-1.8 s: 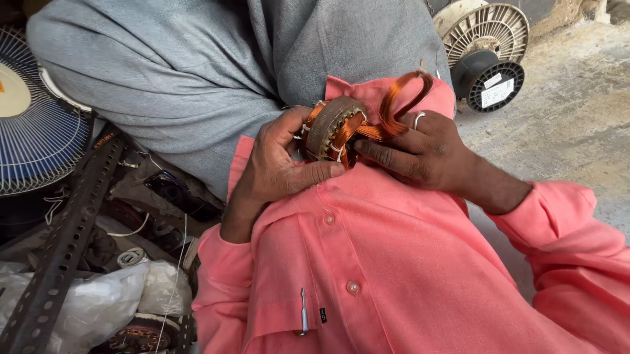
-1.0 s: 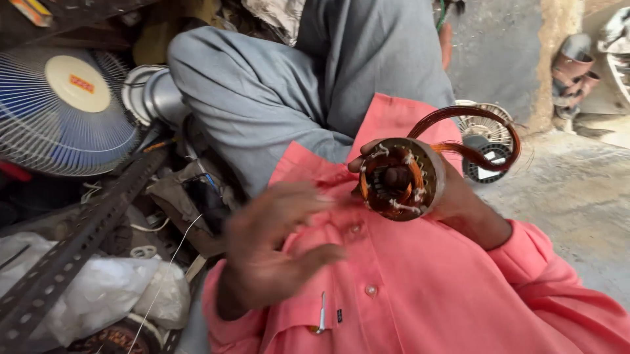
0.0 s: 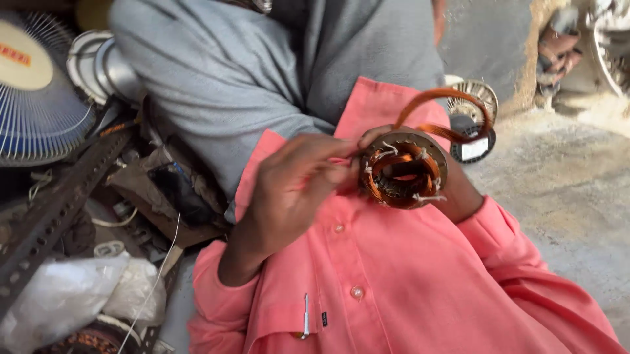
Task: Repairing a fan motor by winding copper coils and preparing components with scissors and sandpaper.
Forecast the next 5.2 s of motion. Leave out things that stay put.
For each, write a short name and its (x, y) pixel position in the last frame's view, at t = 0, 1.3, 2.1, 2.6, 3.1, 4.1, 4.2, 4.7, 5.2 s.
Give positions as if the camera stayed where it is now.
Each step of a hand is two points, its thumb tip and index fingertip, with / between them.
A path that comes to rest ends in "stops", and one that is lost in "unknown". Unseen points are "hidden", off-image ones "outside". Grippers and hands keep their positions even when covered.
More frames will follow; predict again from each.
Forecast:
fan motor stator with copper coils: (402, 170) (417, 166) (394, 163) (403, 157) (379, 144) (369, 129) (374, 130) (437, 146) (447, 105)
left hand: (340, 167)/(342, 146) (327, 175)/(313, 165) (379, 179)/(376, 166) (369, 214)/(344, 171) (373, 206)/(345, 152) (360, 153)/(350, 105) (363, 150)/(356, 104) (431, 154)/(458, 118) (340, 130)/(342, 111)
right hand: (408, 166)/(362, 147) (439, 174)/(380, 144) (400, 168)/(358, 139) (419, 169)/(359, 136) (408, 158)/(360, 119) (397, 153)/(390, 111) (398, 152)/(394, 114) (474, 133)/(396, 122) (504, 107)/(436, 70)

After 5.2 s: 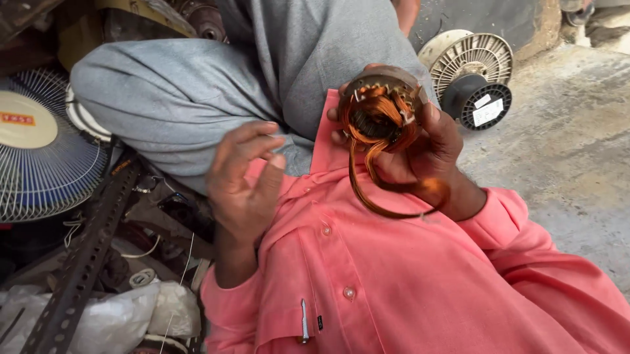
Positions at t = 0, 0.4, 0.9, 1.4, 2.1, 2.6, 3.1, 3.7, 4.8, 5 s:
fan motor stator with copper coils: (382, 109) (376, 110) (375, 121) (365, 131) (366, 128) (381, 122) (380, 140) (372, 170) (376, 161) (374, 161)
grey-handled scissors: hidden hidden hidden hidden hidden hidden hidden (202, 88) (271, 196) (280, 194)
left hand: (280, 155)/(276, 138) (306, 159)/(318, 140) (54, 88)/(38, 80) outside unknown
right hand: (434, 105)/(370, 71) (419, 125)/(374, 74) (422, 135)/(362, 74) (415, 152)/(355, 82) (415, 144)/(355, 77) (437, 133)/(366, 68) (431, 170)/(371, 82) (409, 189)/(363, 118) (376, 164)/(359, 117) (373, 171)/(357, 120)

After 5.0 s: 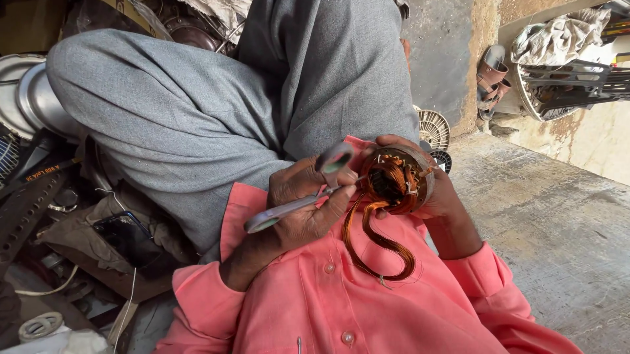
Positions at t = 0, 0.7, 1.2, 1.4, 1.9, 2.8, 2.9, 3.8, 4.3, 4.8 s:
grey-handled scissors: (318, 194) (339, 182) (336, 185) (341, 187) (338, 190) (346, 178) (346, 178) (347, 172) (355, 181) (352, 171)
left hand: (350, 186)/(346, 177) (363, 178)/(357, 174) (358, 171)/(352, 168) (361, 173)/(358, 169) (360, 182)/(359, 174) (366, 176)/(360, 169) (368, 176)/(363, 170) (371, 175)/(364, 166) (370, 180)/(373, 171) (370, 170)/(365, 166)
right hand: (398, 188)/(383, 140) (396, 194)/(380, 141) (387, 203)/(377, 143) (396, 176)/(378, 132) (394, 176)/(377, 136) (392, 175)/(376, 135) (394, 177)/(377, 134) (392, 171)/(377, 133) (402, 167)/(381, 134) (393, 168)/(378, 133)

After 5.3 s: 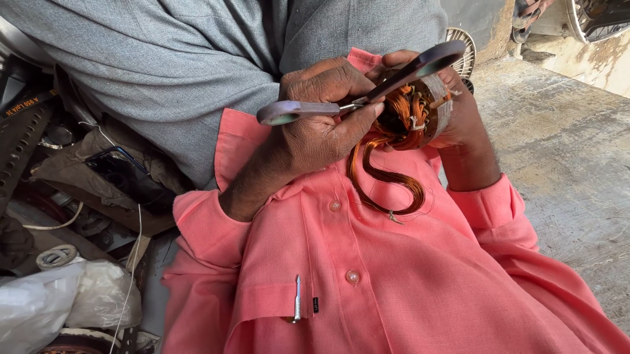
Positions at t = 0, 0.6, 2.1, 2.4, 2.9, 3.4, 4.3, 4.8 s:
fan motor stator with copper coils: (414, 106) (412, 101) (412, 109) (412, 104) (414, 103) (410, 99) (410, 92) (409, 93)
grey-handled scissors: (354, 104) (352, 132) (352, 118) (364, 146) (343, 131) (363, 137) (360, 129) (353, 125)
left hand: (380, 103)/(370, 93) (370, 125)/(364, 112) (370, 109)/(362, 106) (368, 141)/(374, 127) (365, 123)/(361, 115) (372, 135)/(370, 122) (365, 122)/(359, 126) (356, 123)/(362, 111)
right hand: (410, 125)/(395, 63) (419, 110)/(393, 57) (410, 128)/(393, 61) (405, 129)/(395, 59) (413, 115)/(396, 54) (424, 95)/(392, 52) (414, 87)/(393, 44) (425, 90)/(392, 47)

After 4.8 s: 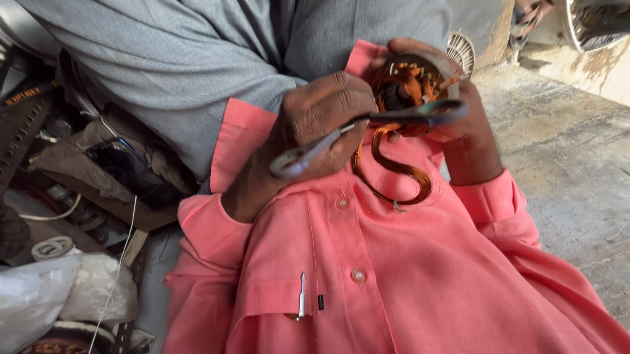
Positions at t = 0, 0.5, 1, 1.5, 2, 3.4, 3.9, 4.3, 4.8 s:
fan motor stator with copper coils: (414, 91) (416, 94) (412, 90) (417, 92) (416, 93) (414, 90) (409, 90) (422, 85) (431, 87)
grey-handled scissors: (360, 121) (365, 125) (372, 129) (371, 126) (365, 124) (362, 122) (374, 122) (356, 103) (375, 125)
left hand: (363, 119)/(370, 107) (373, 123)/(376, 112) (368, 117)/(381, 111) (373, 121)/(380, 111) (370, 120)/(377, 109) (369, 120)/(373, 108) (367, 116)/(379, 105) (372, 100)/(370, 92) (380, 108)/(386, 105)
right hand: (431, 88)/(398, 46) (427, 90)/(401, 50) (415, 97)/(396, 44) (427, 75)/(400, 43) (421, 81)/(399, 47) (422, 86)/(397, 47) (420, 93)/(390, 47) (424, 77)/(407, 39) (432, 104)/(406, 44)

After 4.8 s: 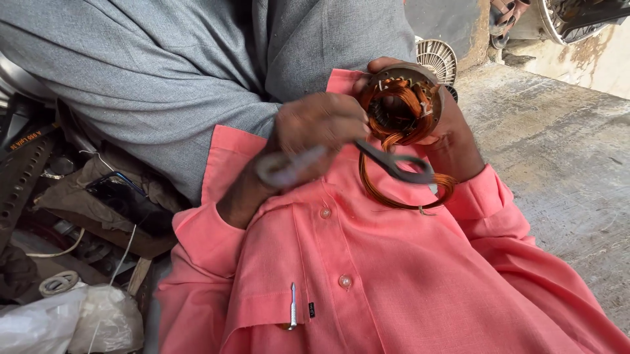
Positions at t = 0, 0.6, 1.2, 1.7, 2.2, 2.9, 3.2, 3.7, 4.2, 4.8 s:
fan motor stator with copper coils: (402, 103) (393, 109) (391, 112) (385, 110) (389, 112) (384, 111) (387, 113) (390, 115) (386, 121) (387, 115)
grey-handled scissors: (346, 146) (335, 125) (155, 125) (170, 134) stops
left hand: (353, 128)/(358, 125) (360, 121)/(358, 114) (187, 128)/(181, 120) (249, 126)/(235, 109) (371, 116)/(353, 123) (359, 111)/(344, 126) (359, 114)/(345, 125) (366, 123)/(368, 123) (366, 120)/(347, 133) (363, 118)/(349, 129)
right hand: (403, 119)/(377, 66) (392, 110)/(372, 69) (397, 100)/(372, 68) (390, 96)/(368, 64) (387, 111)/(369, 68) (385, 103)/(368, 71) (389, 97)/(367, 66) (398, 96)/(368, 67) (388, 108)/(368, 73) (386, 108)/(370, 70)

